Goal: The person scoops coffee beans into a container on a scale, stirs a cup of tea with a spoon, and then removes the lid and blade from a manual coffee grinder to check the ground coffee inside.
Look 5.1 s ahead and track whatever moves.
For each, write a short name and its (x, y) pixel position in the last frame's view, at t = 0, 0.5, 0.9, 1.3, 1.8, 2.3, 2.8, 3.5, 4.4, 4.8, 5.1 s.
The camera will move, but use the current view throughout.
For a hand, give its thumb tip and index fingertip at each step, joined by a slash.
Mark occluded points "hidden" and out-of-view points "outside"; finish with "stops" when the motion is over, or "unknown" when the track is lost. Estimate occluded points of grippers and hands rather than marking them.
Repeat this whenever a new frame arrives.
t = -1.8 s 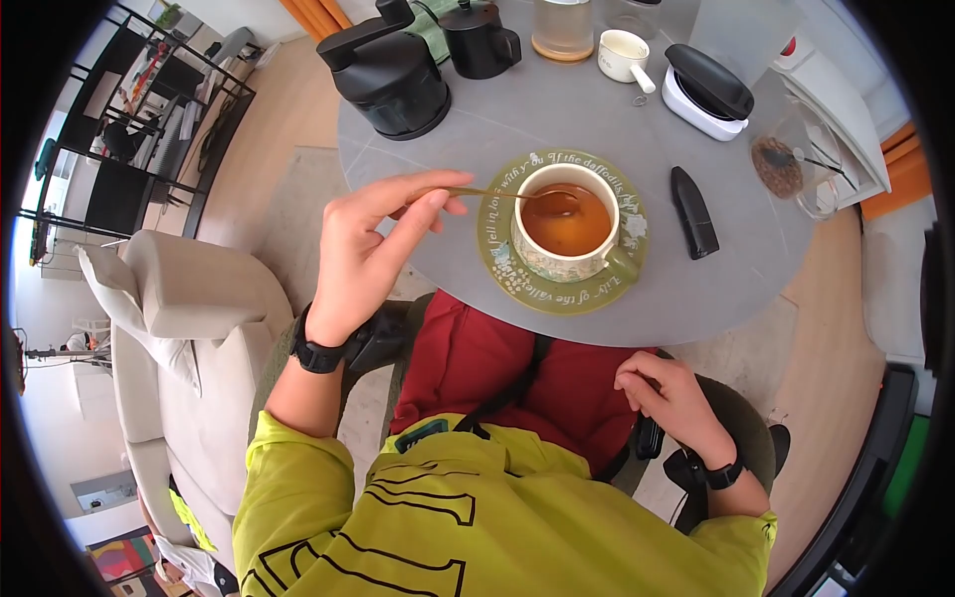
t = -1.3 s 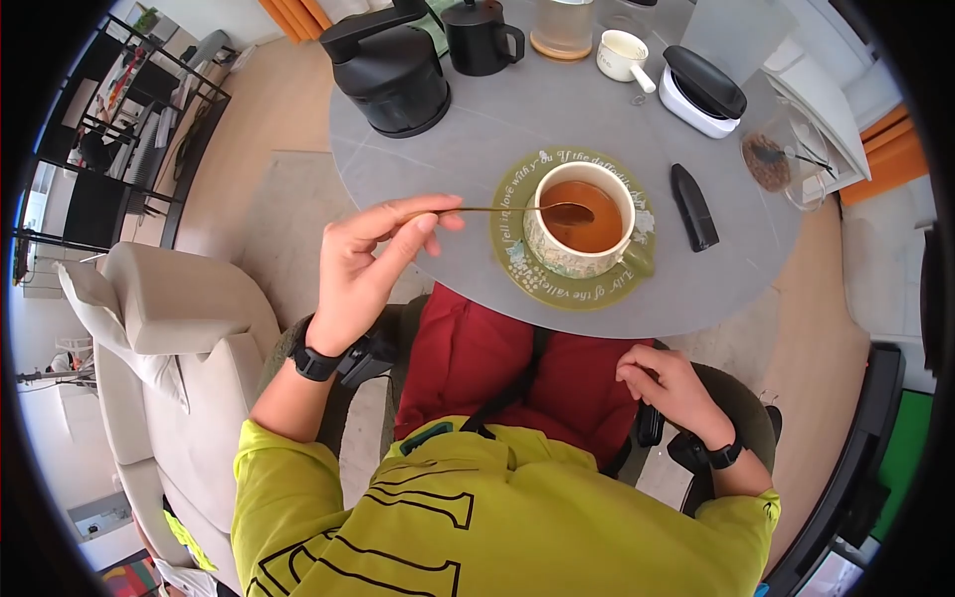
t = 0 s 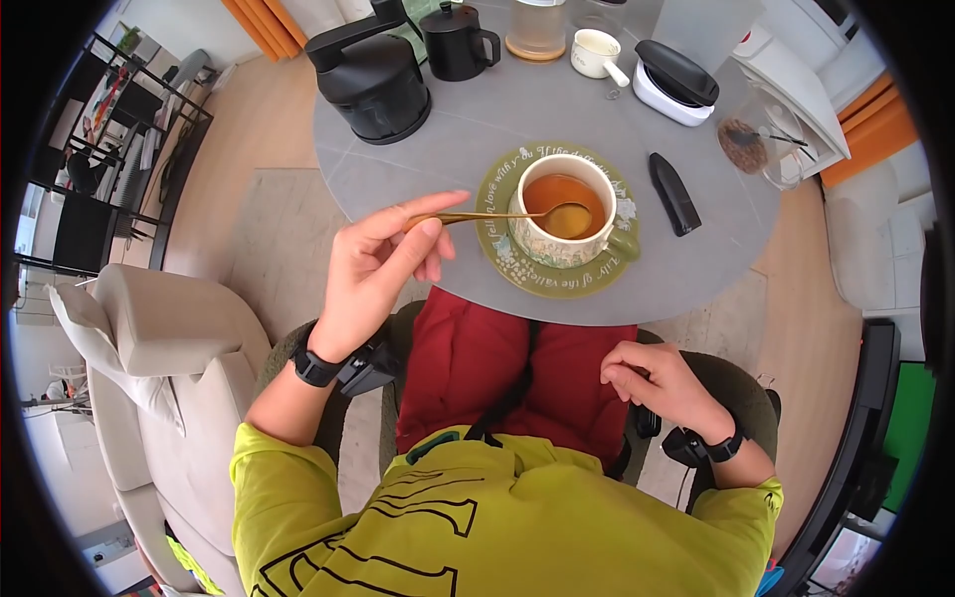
gold long-handled spoon: (510, 216) (501, 211) (472, 178) (446, 163) (426, 154) (420, 152) (419, 154) (419, 148) (424, 152) (452, 170) (487, 171)
floral teacup with green handle: (564, 212) (564, 212) (564, 212) (563, 209) (577, 213) (580, 207) (580, 196) (604, 174) (561, 205) stops
left hand: (432, 226)/(458, 201) (421, 218)/(447, 200) (369, 181)/(397, 171) (344, 167)/(371, 157) (329, 165)/(356, 153) (326, 161)/(351, 153) (324, 160)/(350, 153) (313, 161)/(340, 152) (317, 158)/(344, 152) (348, 175)/(375, 165) (388, 170)/(415, 160)
right hand: (610, 375)/(609, 379) (634, 344)/(631, 353) (636, 262)/(630, 242) (614, 240)/(617, 267) (662, 241)/(647, 283) (719, 252)/(676, 288) (729, 227)/(671, 271) (703, 202)/(676, 253) (634, 227)/(616, 261) (629, 252)/(632, 244) (632, 316)/(638, 306)

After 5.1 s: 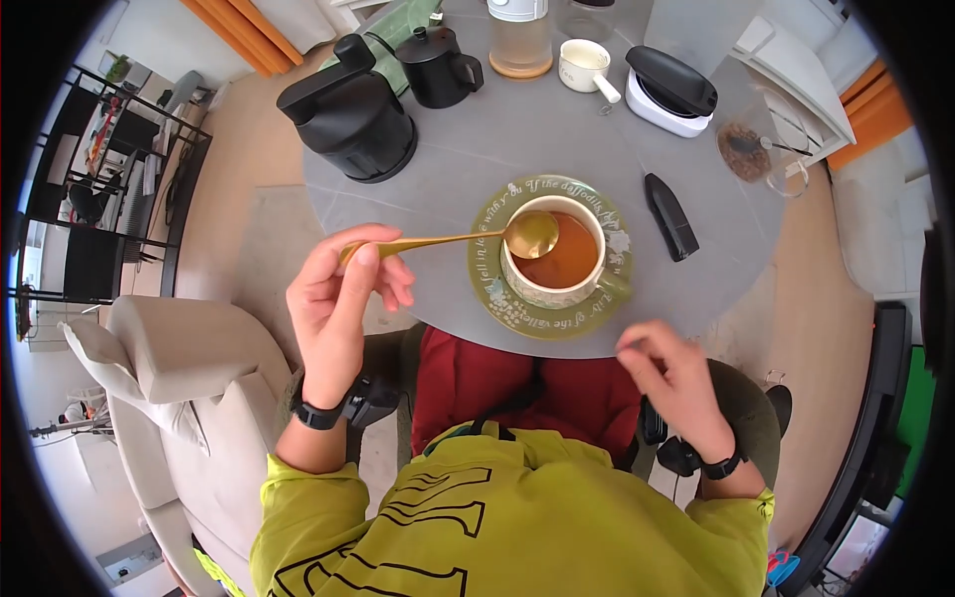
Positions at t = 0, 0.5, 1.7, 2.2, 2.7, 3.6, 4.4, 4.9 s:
gold long-handled spoon: (466, 236) (526, 228) (528, 232) (516, 250) (505, 236) (513, 254) (520, 254) (509, 226)
left hand: (367, 248)/(394, 231) (483, 232)/(498, 220) (479, 215)/(498, 212) (467, 224)/(483, 221) (456, 221)/(468, 216) (469, 229)/(486, 228) (475, 229)/(490, 226) (464, 218)/(477, 209)
right hand: (622, 356)/(629, 346) (618, 390)/(620, 388) (625, 378)/(628, 380) stops

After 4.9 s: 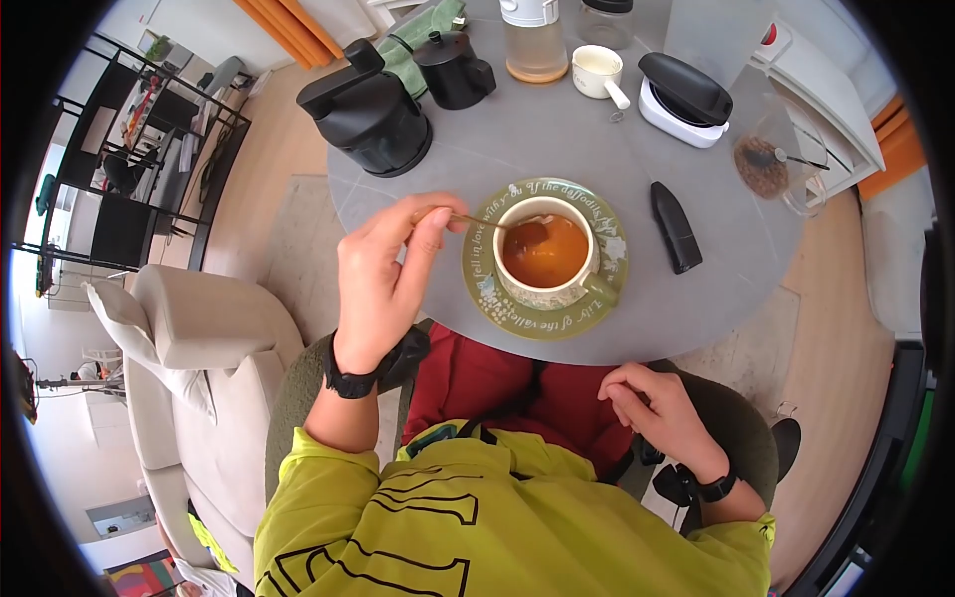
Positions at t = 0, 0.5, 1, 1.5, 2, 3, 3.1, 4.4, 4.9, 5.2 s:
gold long-handled spoon: (488, 222) (511, 223) (513, 242) (489, 246) (495, 217) (499, 254) (513, 246) (517, 247) (483, 245) (480, 237)
left hand: (444, 212)/(460, 205) (467, 215)/(488, 210) (463, 224)/(483, 222) (442, 222)/(461, 221) (446, 215)/(467, 210) (458, 235)/(477, 233) (467, 231)/(489, 228) (465, 232)/(487, 230) (431, 227)/(450, 225) (405, 240)/(430, 230)

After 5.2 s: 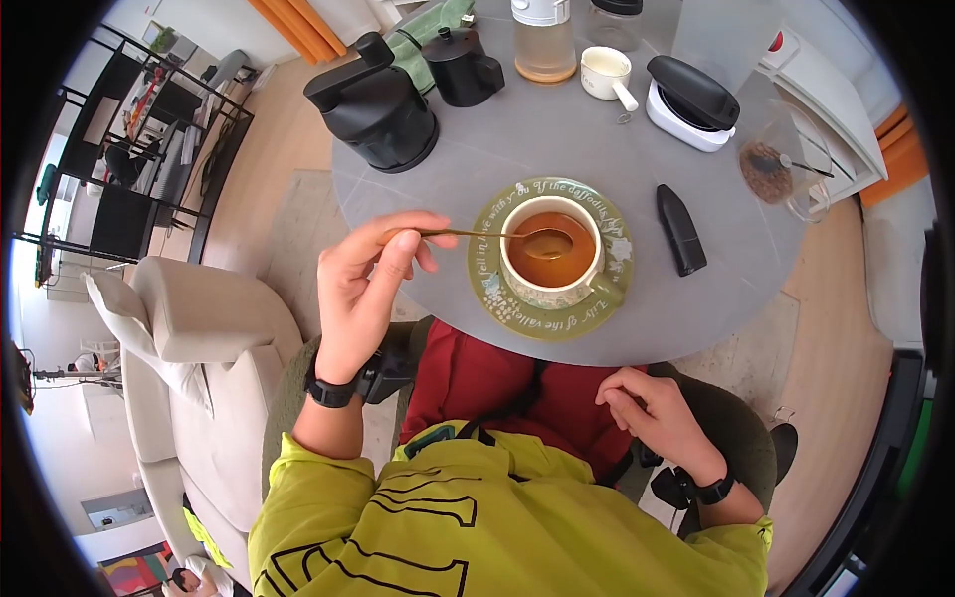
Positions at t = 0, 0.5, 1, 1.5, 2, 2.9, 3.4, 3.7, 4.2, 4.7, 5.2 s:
gold long-handled spoon: (489, 234) (475, 261) (472, 257) (462, 247) (466, 255) (469, 252) (433, 217) (405, 192) (393, 188) stops
floral teacup with green handle: (552, 252) (552, 252) (552, 252) (552, 252) (552, 252) (552, 252) (551, 249) (556, 257) (505, 269) (506, 277) (509, 266)
left hand: (414, 235)/(439, 226) (408, 276)/(431, 263) (405, 271)/(429, 253) (394, 263)/(420, 246) (400, 263)/(426, 243) (392, 249)/(416, 245) (336, 217)/(360, 211) (306, 203)/(330, 198) (294, 201)/(317, 197) stops
right hand: (610, 392)/(605, 401) (598, 400)/(595, 404) (594, 404)/(591, 407) (603, 379)/(594, 386) (637, 310)/(635, 293) (602, 294)/(599, 301) (607, 279)/(601, 311) (622, 306)/(615, 325) (585, 344)/(599, 334) (601, 357)/(605, 342) (623, 335)/(606, 339)

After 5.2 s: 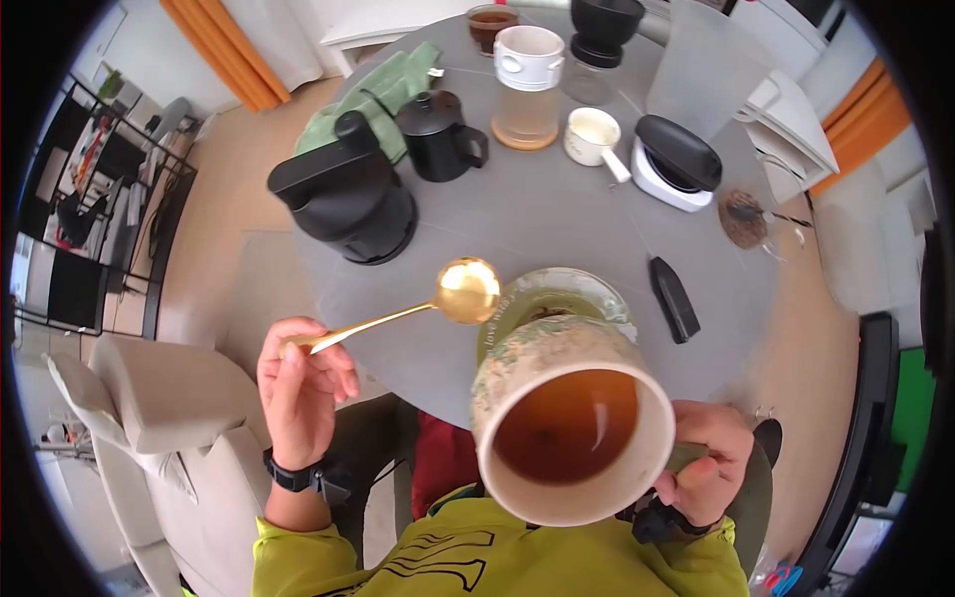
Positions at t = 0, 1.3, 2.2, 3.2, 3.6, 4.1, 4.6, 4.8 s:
gold long-handled spoon: (398, 313) (409, 317) (508, 394) (540, 365) (522, 371) (533, 344) (556, 355) (536, 346)
floral teacup with green handle: (571, 422) (564, 350) stops
left hand: (283, 343)/(315, 329) (283, 352)/(323, 332) (457, 389)/(476, 376) (501, 368)/(532, 355) (472, 361)/(490, 354) (481, 357)/(494, 341) (501, 356)/(520, 345) (479, 353)/(496, 339)
right hand: (683, 472)/(652, 457) (639, 374)/(619, 403) (619, 456)/(620, 455) stops

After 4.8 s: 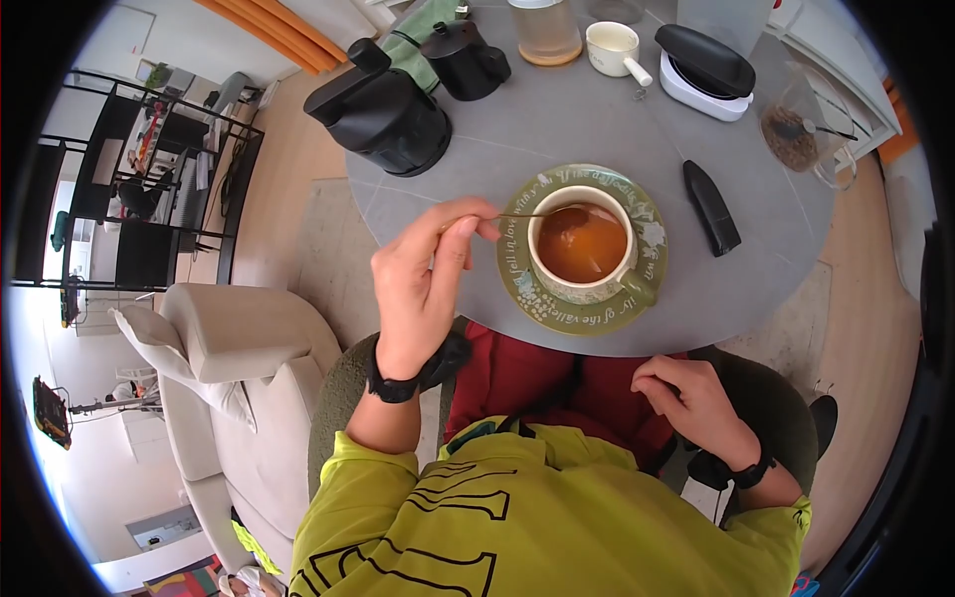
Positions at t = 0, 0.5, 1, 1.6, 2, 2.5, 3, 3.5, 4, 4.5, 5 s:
gold long-handled spoon: (525, 215) (524, 229) (524, 230) (528, 236) (551, 234) (535, 248) (516, 227) (538, 215) (544, 241) (522, 251) (523, 213)
left hand: (465, 218)/(486, 208) (442, 224)/(466, 211) (445, 227)/(466, 215) (451, 240)/(473, 227) (491, 225)/(512, 221) (476, 224)/(497, 225) (464, 223)/(480, 217) (478, 218)/(498, 211) (488, 229)/(510, 224) (467, 230)/(488, 226) (469, 217)/(487, 204)
right hand: (640, 384)/(643, 384) (719, 550)/(733, 576) (720, 558)/outside (671, 504)/(629, 508) (663, 478)/(633, 473) (660, 462)/(632, 463) (661, 453)/(635, 454) stops

